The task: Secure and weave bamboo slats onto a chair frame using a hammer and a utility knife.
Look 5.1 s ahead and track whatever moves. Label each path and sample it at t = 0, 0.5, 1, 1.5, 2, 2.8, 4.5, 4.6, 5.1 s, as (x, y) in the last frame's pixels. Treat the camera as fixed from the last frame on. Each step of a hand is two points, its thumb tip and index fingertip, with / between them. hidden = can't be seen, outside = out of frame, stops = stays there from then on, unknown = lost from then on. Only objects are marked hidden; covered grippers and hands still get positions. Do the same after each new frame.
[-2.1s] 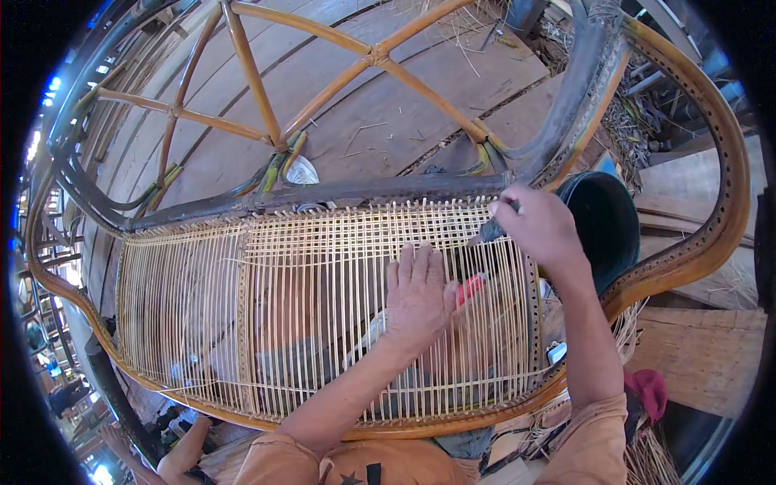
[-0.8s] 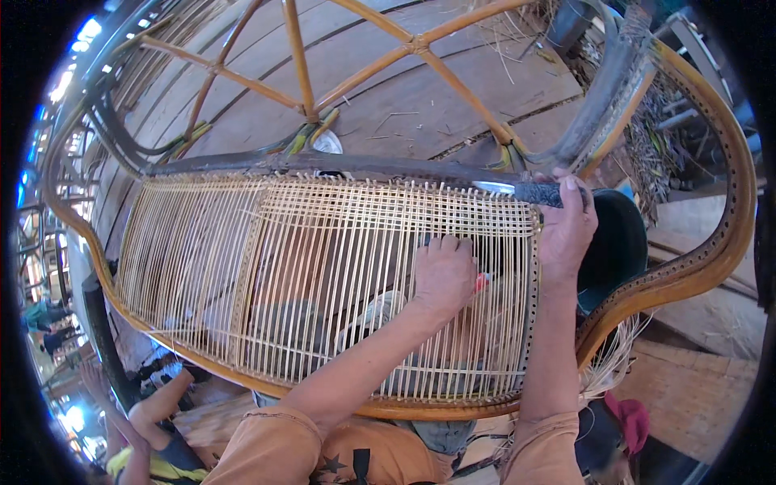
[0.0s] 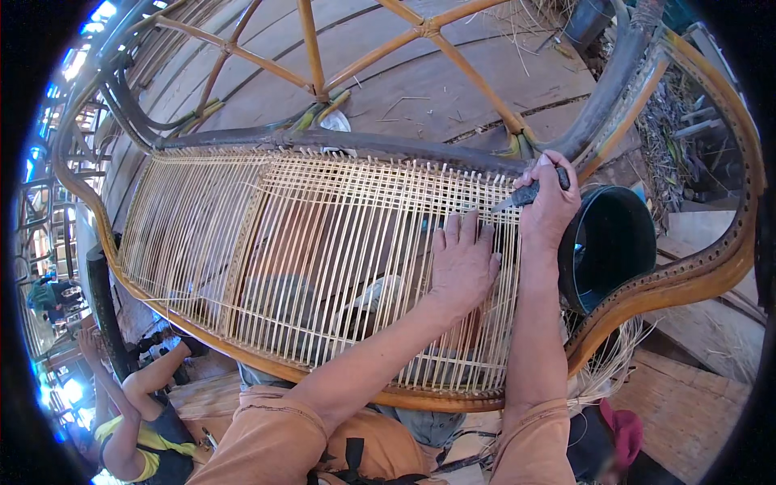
utility knife with dark wrapped handle: (524, 195) (516, 198) (511, 196) (504, 191) (505, 193) (538, 196) (394, 273) (367, 270) (384, 212)
small hammer with black grip: hidden hidden hidden hidden hidden hidden (458, 472) (458, 472) (476, 445)
left hand: (494, 258)/(488, 228) (496, 256)/(483, 223) (493, 256)/(482, 225) (491, 258)/(474, 226) (489, 256)/(475, 225) (504, 265)/(497, 231) (404, 282)/(404, 252) (371, 279)/(371, 249) (413, 216)/(405, 207)
right hand: (544, 159)/(545, 153) (529, 161)/(529, 148) (521, 156)/(521, 148) (521, 153)/(519, 145) (521, 151)/(520, 145) (564, 155)/(556, 152) (511, 420)/(505, 419) (457, 424)/(460, 423) (474, 440)/(481, 434)

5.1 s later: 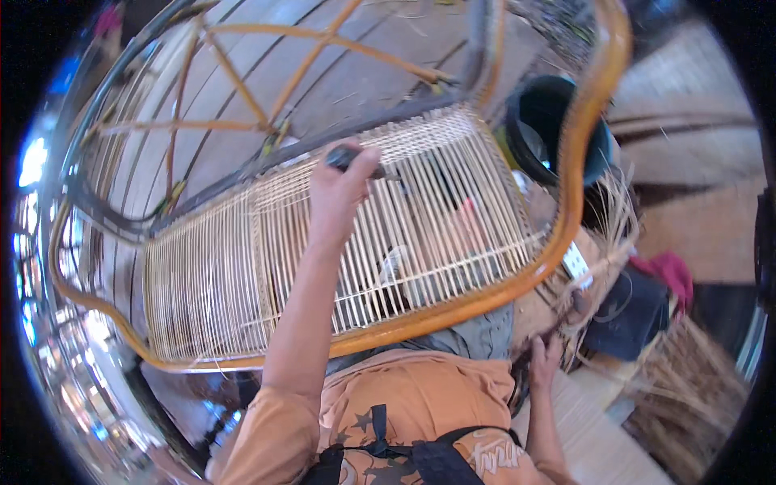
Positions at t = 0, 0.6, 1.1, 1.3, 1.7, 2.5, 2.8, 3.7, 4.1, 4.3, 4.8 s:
utility knife with dark wrapped handle: (354, 162) (410, 115) (411, 118) (411, 120) (401, 114) (415, 113) (419, 112) (423, 109) (423, 107) (370, 107) (382, 139)
small hammer with black grip: (542, 344) (516, 153) (488, 136) (492, 119) (507, 127) (516, 128) (518, 121) (525, 127) (518, 119) (509, 140) (476, 148)
left hand: (375, 152)/(367, 154) (427, 108)/(420, 119) (429, 112)/(419, 121) (430, 115)/(420, 122) (421, 103)/(415, 115) (433, 103)/(427, 113) (438, 104)/(431, 113) (442, 100)/(436, 110) (439, 97)/(433, 109) (387, 95)/(385, 105) (400, 132)/(391, 135)
right hand: (537, 341)/(541, 333) (517, 167)/(526, 158) (482, 162)/(487, 154) (494, 144)/(498, 138) (507, 144)/(510, 137) (508, 147)/(515, 141) (512, 139)/(519, 135) (514, 145)/(520, 140) (512, 140)/(515, 135) (505, 161)/(508, 154) (473, 168)/(477, 161)

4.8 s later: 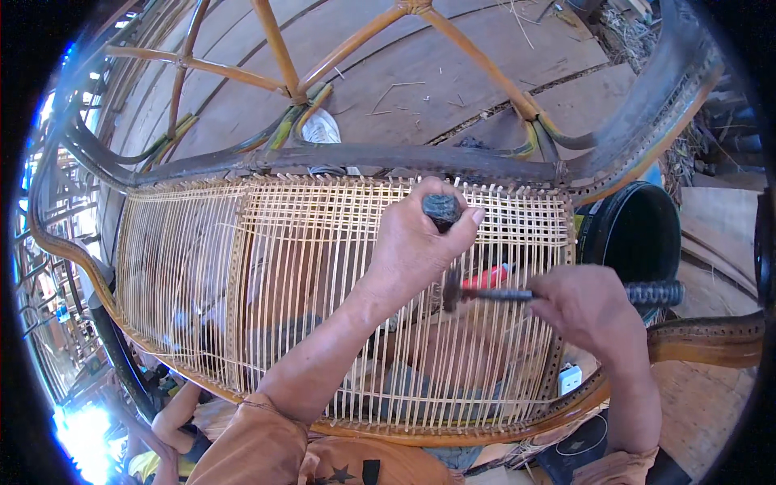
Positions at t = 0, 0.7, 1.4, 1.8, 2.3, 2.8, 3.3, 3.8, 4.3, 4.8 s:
utility knife with dark wrapped handle: (443, 212) (448, 203) (400, 214) (395, 203) (407, 195) (373, 206) (398, 424) outside (521, 386) (481, 297)
small hammer with black grip: (558, 295) (567, 292) (542, 300) (538, 288) (542, 282) (520, 287) (518, 465) hidden hidden hidden
left hand: (473, 216)/(458, 211) (485, 204)/(472, 205) (436, 211)/(420, 212) (437, 200)/(421, 205) (442, 191)/(426, 196) (410, 206)/(396, 202) (402, 444)/(410, 436) outside (377, 394)/(371, 344) (296, 223)/(292, 213)
right hand: (538, 311)/(547, 301) (547, 305)/(555, 297) (519, 318)/(525, 303) (512, 299)/(523, 295) (521, 296)/(533, 290) (496, 298)/(510, 293) (515, 458)/(518, 453) (496, 452)/(492, 445) (547, 373)/(515, 369) (489, 303)/(488, 285)

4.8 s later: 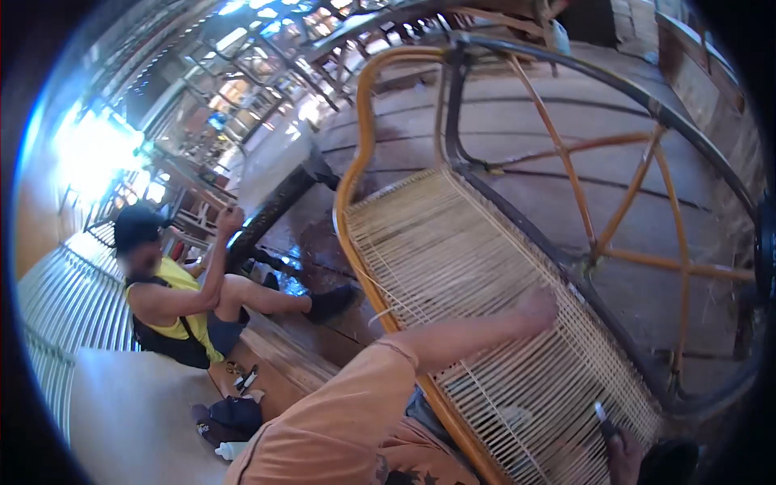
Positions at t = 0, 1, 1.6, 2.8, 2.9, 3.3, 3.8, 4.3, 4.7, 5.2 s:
utility knife with dark wrapped handle: (609, 430) (589, 411) (570, 390) (567, 325) (559, 331) (560, 316) (544, 332) (562, 362) (591, 364) (599, 388)
left hand: (542, 321)/(542, 312) (531, 300)/(515, 289) (536, 294)/(519, 293) (533, 293)/(517, 292) (529, 293)/(513, 291) (529, 289)/(516, 290) (527, 286)/(514, 285) stops
right hand: (614, 433)/(613, 428) (599, 403)/(598, 414) (594, 373)/(596, 379) (570, 335)/(568, 336) (569, 333)/(568, 336) (559, 326)/(558, 336) (560, 327)/(559, 332) (578, 351)/(575, 361) (611, 351)/(611, 352) (614, 381)/(616, 391)

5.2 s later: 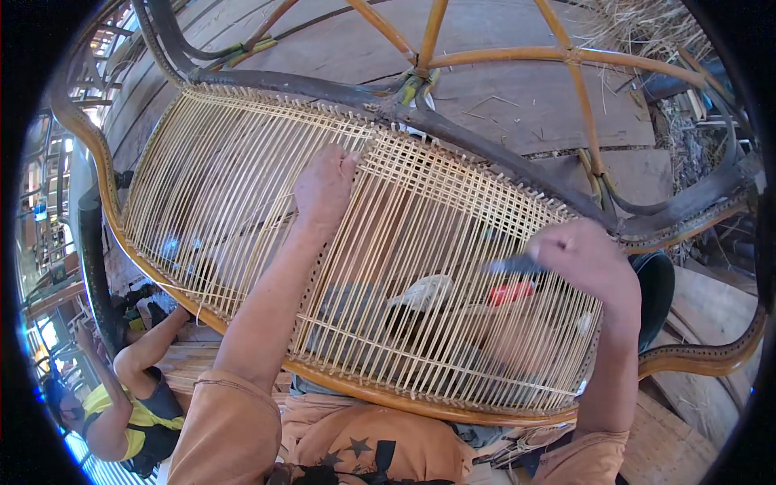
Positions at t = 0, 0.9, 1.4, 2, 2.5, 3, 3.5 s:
utility knife with dark wrapped handle: (520, 264) (509, 230) (468, 201) (432, 215) (453, 222) (419, 199) (407, 187)
left hand: (353, 158)/(340, 161) (341, 158)/(330, 161) (381, 190)/(367, 151) (375, 177)/(351, 142) (376, 178)/(355, 145) (346, 165)/(337, 162) (349, 163)/(338, 159)
right hand: (539, 251)/(547, 259) (527, 235)/(528, 234) (483, 204)/(484, 205) (450, 206)/(451, 209) (470, 211)/(469, 212) (436, 190)/(438, 199) (423, 183)/(424, 189)

